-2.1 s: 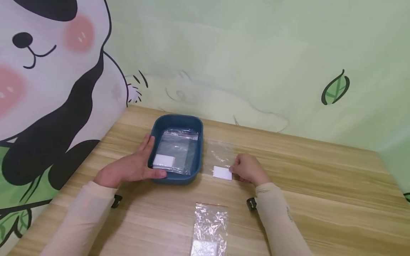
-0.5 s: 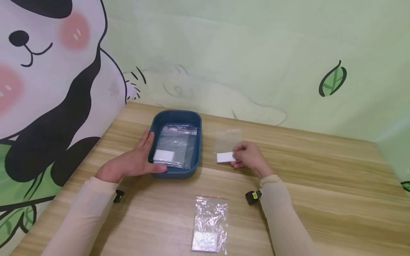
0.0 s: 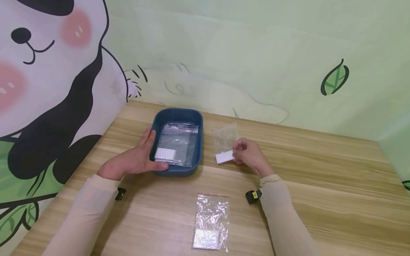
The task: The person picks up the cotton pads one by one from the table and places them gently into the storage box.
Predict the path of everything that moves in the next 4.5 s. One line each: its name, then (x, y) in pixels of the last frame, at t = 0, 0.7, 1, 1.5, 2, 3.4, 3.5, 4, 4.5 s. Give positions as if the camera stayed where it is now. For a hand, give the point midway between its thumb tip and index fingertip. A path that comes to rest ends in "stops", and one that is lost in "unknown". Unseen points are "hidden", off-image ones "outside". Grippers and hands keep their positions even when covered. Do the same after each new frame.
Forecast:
clear zip bag with white cotton pad: (226, 144) (226, 144) (227, 144) (229, 144) (231, 144) (226, 131) (221, 129) (191, 129) (178, 137)
right hand: (229, 150) (228, 148) (228, 148) (230, 142) (233, 138) (231, 129) (227, 127) (198, 128) (182, 135)

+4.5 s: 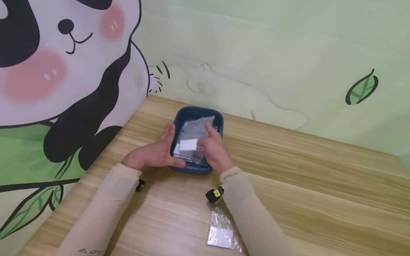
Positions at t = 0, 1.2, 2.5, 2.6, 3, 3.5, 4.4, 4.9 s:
clear zip bag with white cotton pad: (224, 227) (224, 227) (224, 227) (224, 227) (224, 227) (224, 227) (235, 200) (234, 193)
right hand: (200, 133) (194, 133) (199, 134) (200, 133) (212, 146) (237, 190) (239, 174) (233, 185)

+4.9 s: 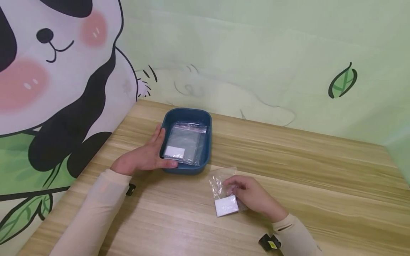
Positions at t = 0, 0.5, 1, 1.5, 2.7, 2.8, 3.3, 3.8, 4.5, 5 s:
clear zip bag with white cotton pad: (226, 192) (228, 186) (227, 186) (229, 185) (228, 168) (225, 165) (210, 144) (194, 136) (182, 141) (181, 141)
right hand: (224, 184) (225, 179) (226, 179) (227, 177) (227, 161) (225, 159) (214, 139) (198, 131) (184, 136) (185, 136)

